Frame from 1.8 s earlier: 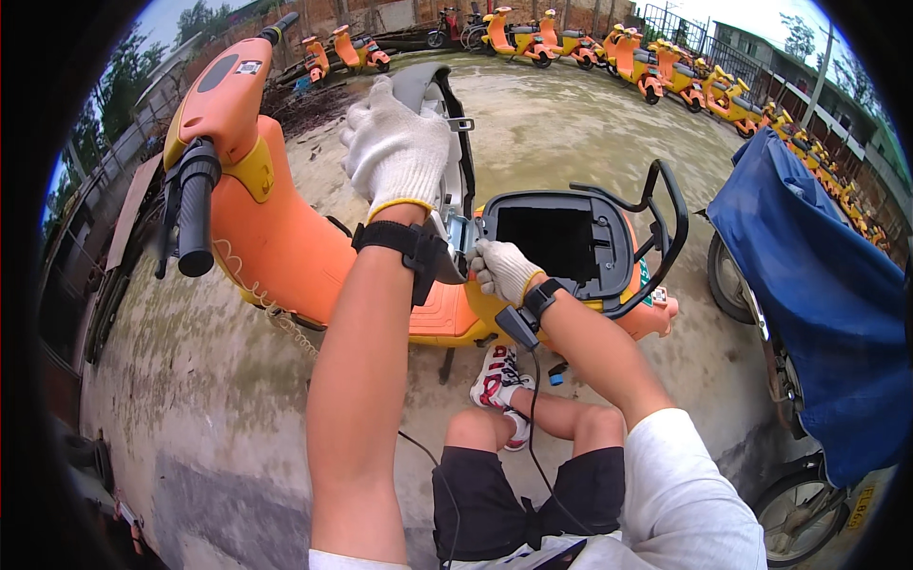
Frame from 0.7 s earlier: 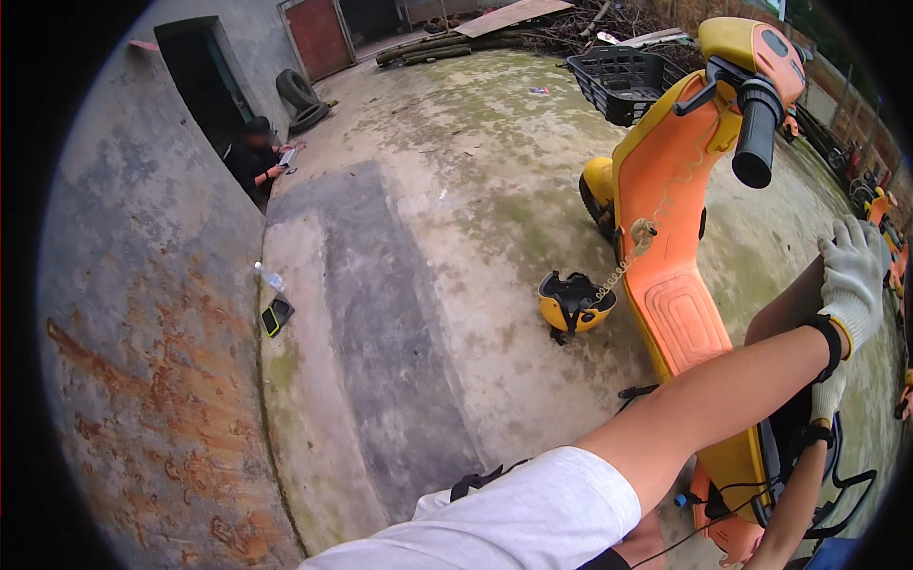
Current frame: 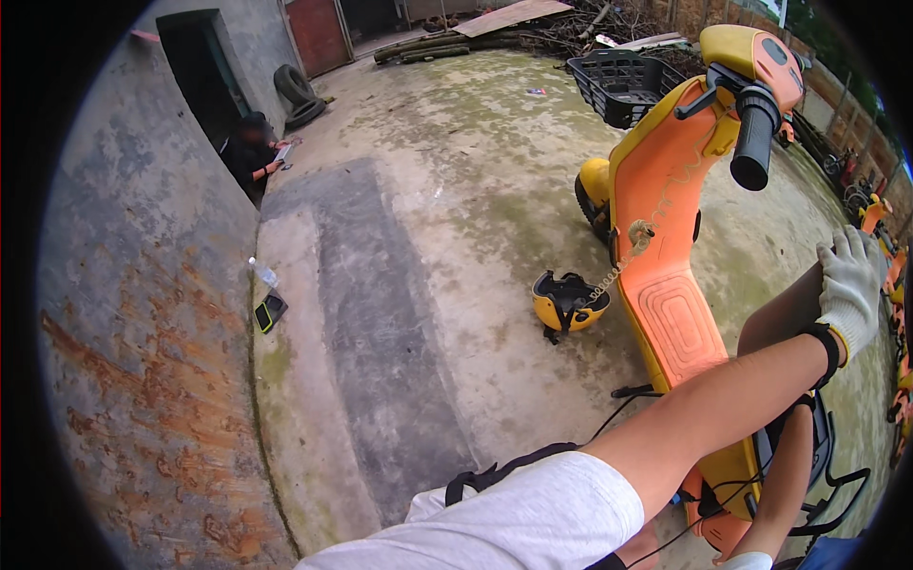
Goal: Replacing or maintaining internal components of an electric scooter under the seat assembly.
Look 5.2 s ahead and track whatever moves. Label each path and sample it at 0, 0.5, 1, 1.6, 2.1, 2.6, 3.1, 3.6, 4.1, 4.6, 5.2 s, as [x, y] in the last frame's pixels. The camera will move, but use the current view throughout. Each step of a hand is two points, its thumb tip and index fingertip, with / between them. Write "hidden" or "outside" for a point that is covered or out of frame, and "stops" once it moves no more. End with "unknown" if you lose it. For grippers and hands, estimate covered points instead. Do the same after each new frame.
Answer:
gray scooter seat with white underside: [792, 309] [791, 309] [792, 313] [792, 311] [791, 311] [798, 317] [797, 312] [828, 314] [826, 304] [828, 304] [828, 315]
metal wrench: hidden hidden hidden hidden hidden hidden hidden [811, 384] [804, 399] [772, 391] [779, 382]
left hand: [864, 280]/[858, 229] [864, 282]/[859, 231] [868, 280]/[862, 231] [865, 276]/[860, 227] [864, 280]/[859, 229] [871, 302]/[873, 252] [865, 271]/[858, 229] [865, 272]/[853, 224] [847, 242]/[842, 195] [849, 247]/[846, 199] [861, 261]/[853, 212]
right hand: [843, 267]/[856, 239] [843, 269]/[854, 237] [849, 277]/[861, 248] [841, 266]/[838, 244] [844, 269]/[855, 237] [855, 277]/[863, 245] [847, 265]/[849, 244] [832, 372]/[821, 379] [795, 418]/[797, 407] [787, 394]/[770, 394] [779, 370]/[762, 379]

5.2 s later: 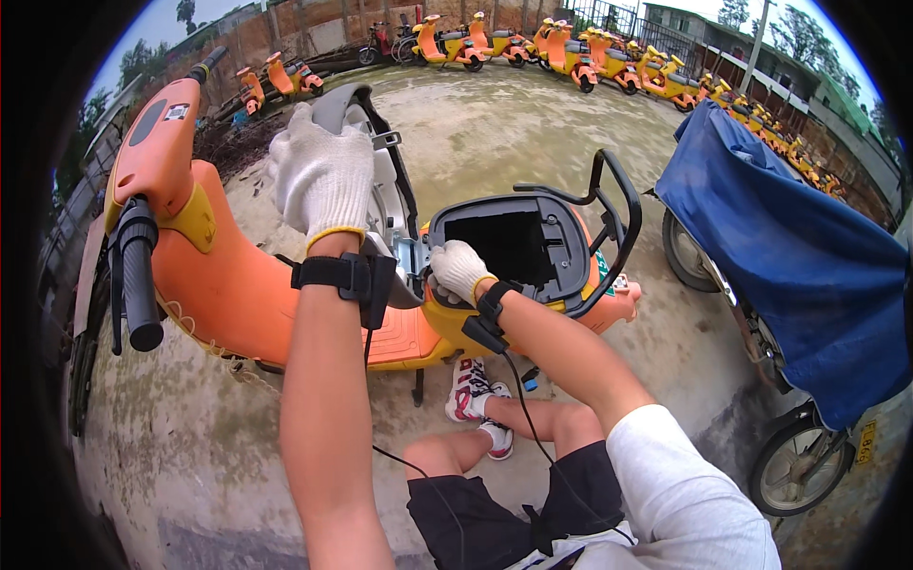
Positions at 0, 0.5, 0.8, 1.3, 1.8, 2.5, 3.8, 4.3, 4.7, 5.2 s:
gray scooter seat with white underside: [379, 192] [397, 188] [394, 179] [396, 180] [377, 192] [360, 191] [349, 227] [365, 219] [361, 206] [348, 180]
metal wrench: [443, 257] [440, 245] [439, 239] [441, 237] [444, 235] [427, 150] hidden hidden hidden hidden
left hand: [345, 124]/[302, 111] [368, 122]/[328, 93] [356, 129]/[320, 99] [361, 128]/[326, 95] [330, 143]/[297, 113] [311, 156]/[279, 128] [371, 128]/[326, 108] [412, 116]/[364, 88] [417, 125]/[369, 89] [387, 136]/[328, 108]
right hand: [433, 251]/[433, 274] [445, 275]/[448, 281] [448, 247]/[455, 261] [434, 276]/[432, 279] [451, 232]/[467, 244] [410, 147]/[414, 161] [444, 227]/[443, 216] [440, 231]/[438, 220] [419, 241]/[416, 222] [428, 239]/[435, 236]

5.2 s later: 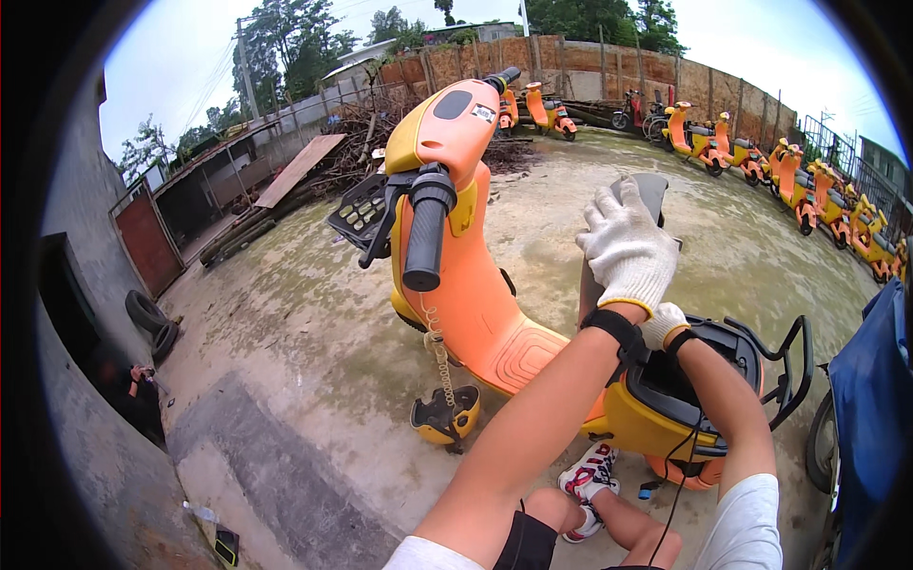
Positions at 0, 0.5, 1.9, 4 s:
gray scooter seat with white underside: [616, 254] [601, 292] [642, 266] [637, 271]
left hand: [658, 234]/[620, 185] [643, 217]/[618, 184] [624, 224]/[603, 178] [620, 223]/[598, 177]
right hand: [641, 329]/[646, 329] [653, 318]/[656, 311] [634, 334]/[633, 327] [634, 331]/[632, 324]

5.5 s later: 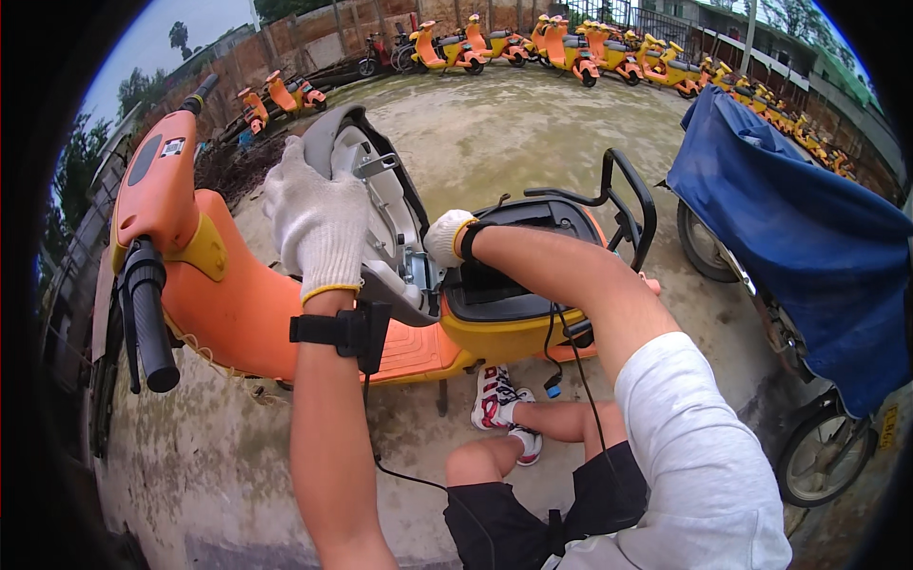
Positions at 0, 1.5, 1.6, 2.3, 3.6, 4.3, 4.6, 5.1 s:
left hand: [325, 172]/[288, 142] [339, 167]/[299, 137] [339, 167]/[300, 136] [340, 168]/[301, 136] [348, 159]/[300, 147] [350, 164]/[308, 140] [350, 162]/[305, 141] [333, 172]/[295, 140]

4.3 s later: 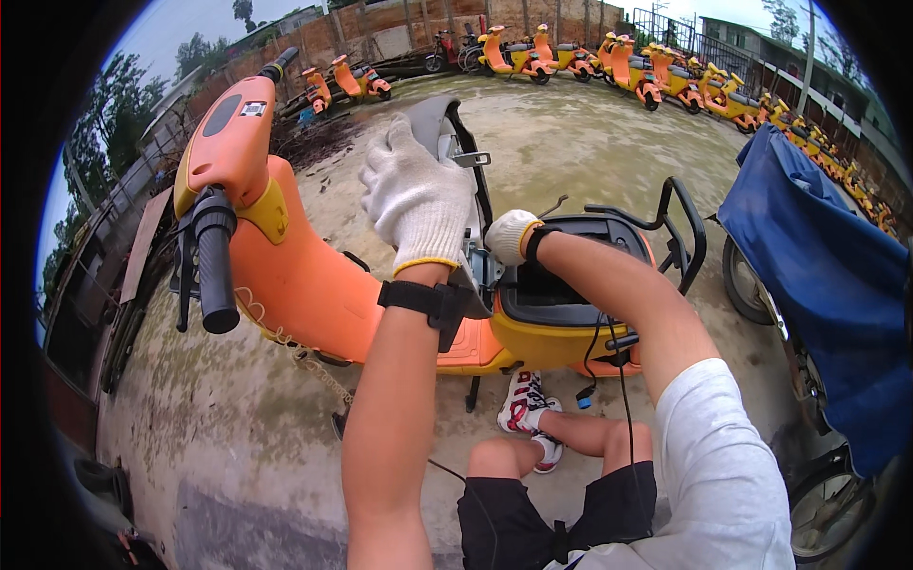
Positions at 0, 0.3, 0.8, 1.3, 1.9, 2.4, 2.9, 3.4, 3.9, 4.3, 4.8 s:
gray scooter seat with white underside: [456, 192] [464, 195] [475, 198] [490, 197] [490, 204] [468, 211] [464, 219] [450, 216] [438, 221] [398, 285] [349, 568]
left hand: [436, 154]/[397, 125] [436, 153]/[393, 125] [419, 159]/[384, 123] [418, 160]/[386, 122] [415, 160]/[381, 122] [417, 160]/[382, 123] [426, 152]/[387, 119] [426, 149]/[381, 128] [411, 177]/[364, 134] [332, 274]/[289, 249] [351, 445]/[324, 417]
right hand: [503, 254]/[503, 248] [499, 253]/[497, 248] [494, 257]/[492, 251] [495, 256]/[496, 250] [497, 258]/[497, 252] [500, 256]/[503, 250] [498, 254]/[500, 249] [490, 252]/[486, 243] [516, 234]/[511, 230] [543, 251]/[557, 243] [705, 387]/[708, 397]

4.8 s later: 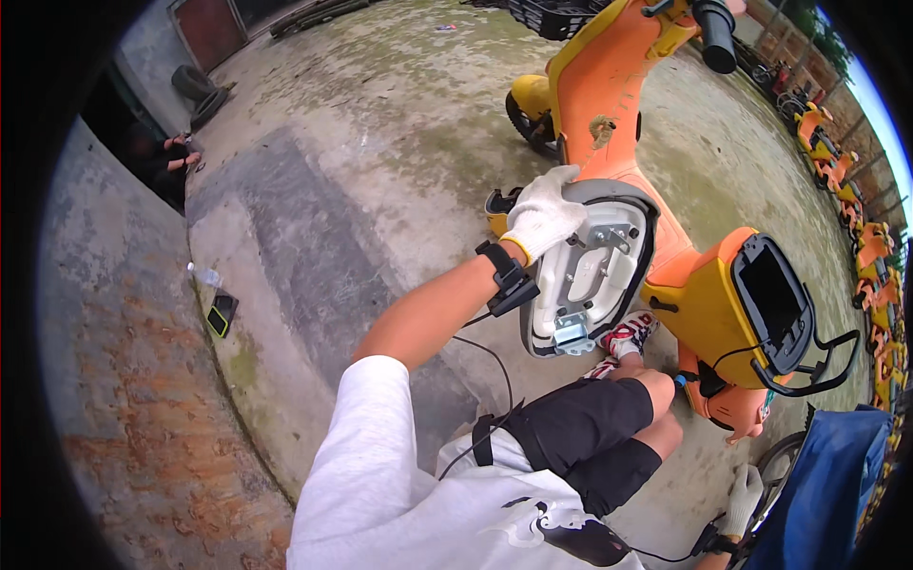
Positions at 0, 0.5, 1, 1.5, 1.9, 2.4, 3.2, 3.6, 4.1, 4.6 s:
gray scooter seat with white underside: [588, 268] [409, 335] [292, 416] [287, 445] [308, 439] stops
metal wrench: hidden hidden hidden hidden hidden [666, 408] [616, 396] [640, 388] [712, 419] [686, 409]
left hand: [573, 210]/[567, 172] [380, 318]/[372, 285] [276, 449]/[283, 454] [303, 471]/[309, 467] [316, 441]/[321, 436] [527, 379]/[535, 358] [583, 426]/[571, 433] [593, 417]/[576, 437] [764, 112]/[754, 92] [714, 45]/[716, 21]
right hand: [747, 463]/[738, 472] [676, 491]/[668, 502] [669, 475]/[664, 486] [695, 441]/[693, 454] [676, 439]/[674, 444] [764, 374]/[745, 361] [632, 380]/[591, 383] [617, 392]/[585, 386] [695, 412]/[676, 406] [667, 412]/[652, 410]

